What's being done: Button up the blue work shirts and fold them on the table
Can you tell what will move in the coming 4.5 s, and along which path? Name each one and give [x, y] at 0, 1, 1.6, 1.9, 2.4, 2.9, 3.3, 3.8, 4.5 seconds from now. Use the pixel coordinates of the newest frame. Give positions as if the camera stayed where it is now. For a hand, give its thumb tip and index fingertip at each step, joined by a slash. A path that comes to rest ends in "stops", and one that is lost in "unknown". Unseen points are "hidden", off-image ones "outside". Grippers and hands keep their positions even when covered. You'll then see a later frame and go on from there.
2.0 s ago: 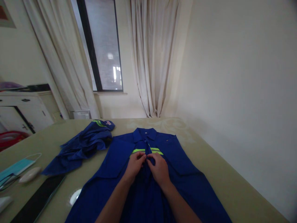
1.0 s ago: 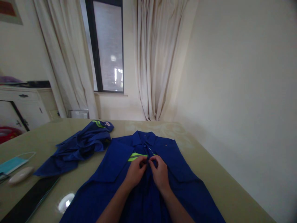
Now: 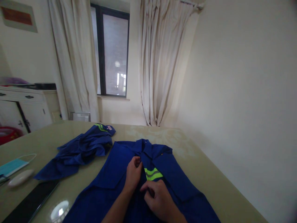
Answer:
blue work shirt with neon stripes: [142, 185] [146, 186] stops
left hand: [143, 160]/[143, 159] [146, 164]/[146, 164] [146, 165]/[149, 164] [147, 165]/[149, 163] [147, 164]/[148, 163] [149, 165]/[150, 165] [150, 166]/[149, 164] [150, 166]/[150, 166] [150, 166]/[150, 166]
right hand: [148, 192]/[140, 191] [155, 176]/[146, 162] [151, 171]/[148, 166] [151, 172]/[148, 166] [152, 172]/[148, 167] [151, 169]/[149, 168] [152, 169]/[149, 167] [151, 170]/[150, 169] [152, 170]/[149, 170]

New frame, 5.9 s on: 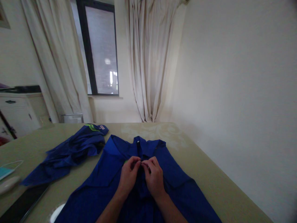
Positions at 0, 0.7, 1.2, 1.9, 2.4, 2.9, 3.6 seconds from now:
blue work shirt with neon stripes: [141, 183] [142, 182] [142, 179] [137, 179] [136, 178] [140, 178] [140, 173]
left hand: [140, 160]/[142, 161] [144, 162]/[144, 161] [133, 155]/[132, 152] [129, 163]/[127, 155] [131, 160]/[132, 155] [137, 168]/[142, 158] [137, 159]/[141, 151]
right hand: [145, 163]/[141, 164] [146, 163]/[145, 164] [158, 154]/[155, 152] [140, 166]/[140, 160] [139, 170]/[139, 162] [145, 165]/[139, 159] [144, 148]/[141, 148]

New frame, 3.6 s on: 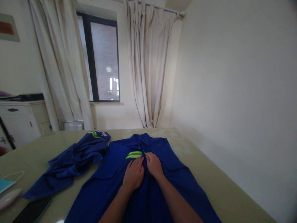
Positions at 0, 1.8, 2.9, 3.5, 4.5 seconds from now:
blue work shirt with neon stripes: [145, 181] [143, 189] [149, 188] [155, 209] [129, 176]
left hand: [142, 166]/[145, 158] [137, 201]/[144, 186] [150, 185]/[146, 178] outside/[156, 218] [107, 143]/[105, 130]

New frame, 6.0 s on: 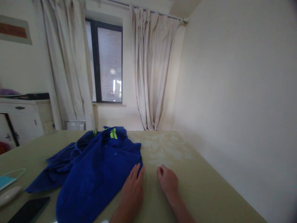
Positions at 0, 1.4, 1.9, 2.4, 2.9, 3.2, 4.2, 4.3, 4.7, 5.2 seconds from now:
blue work shirt with neon stripes: [101, 170] [147, 188] [150, 197] [154, 190] [160, 187] [160, 186] [149, 178] [150, 180] [153, 186] [148, 181]
right hand: [160, 168]/[159, 173] [158, 170]/[160, 163] unknown

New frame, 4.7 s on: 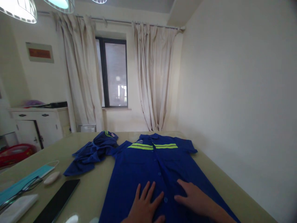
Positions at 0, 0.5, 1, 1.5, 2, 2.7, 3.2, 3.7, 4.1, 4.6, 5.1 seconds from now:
blue work shirt with neon stripes: [158, 175] [154, 172] [152, 162] [153, 158] [153, 157] [152, 159] stops
left hand: [163, 218]/[164, 193] [148, 176]/[149, 168] [158, 189]/[152, 171] [150, 177]/[151, 164] [148, 168]/[151, 167] [151, 172]/[154, 173] [150, 169]/[153, 165] [149, 169]/[153, 169] [151, 170]/[153, 170] [150, 171]/[154, 171] [148, 174]/[150, 174]
right hand: [177, 198]/[176, 181] [166, 193]/[161, 182] [159, 169]/[156, 164] [162, 162]/[161, 159] [154, 170]/[157, 157] [155, 166]/[156, 164] [157, 170]/[151, 169] [156, 170]/[152, 168] [156, 169]/[152, 168] [159, 170]/[155, 170] [156, 171]/[152, 165]

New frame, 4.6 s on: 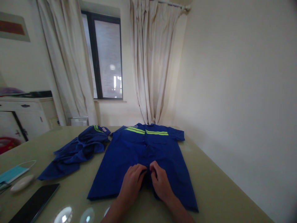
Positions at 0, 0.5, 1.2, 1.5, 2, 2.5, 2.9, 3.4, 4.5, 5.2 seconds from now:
right hand: [153, 171]/[149, 171] [150, 172]/[146, 165] [149, 171]/[147, 164] [149, 173]/[146, 168] [149, 171]/[146, 163] [150, 169]/[145, 166] [150, 170]/[143, 164] [151, 174]/[143, 166] [149, 170]/[144, 169] [148, 170]/[144, 171]

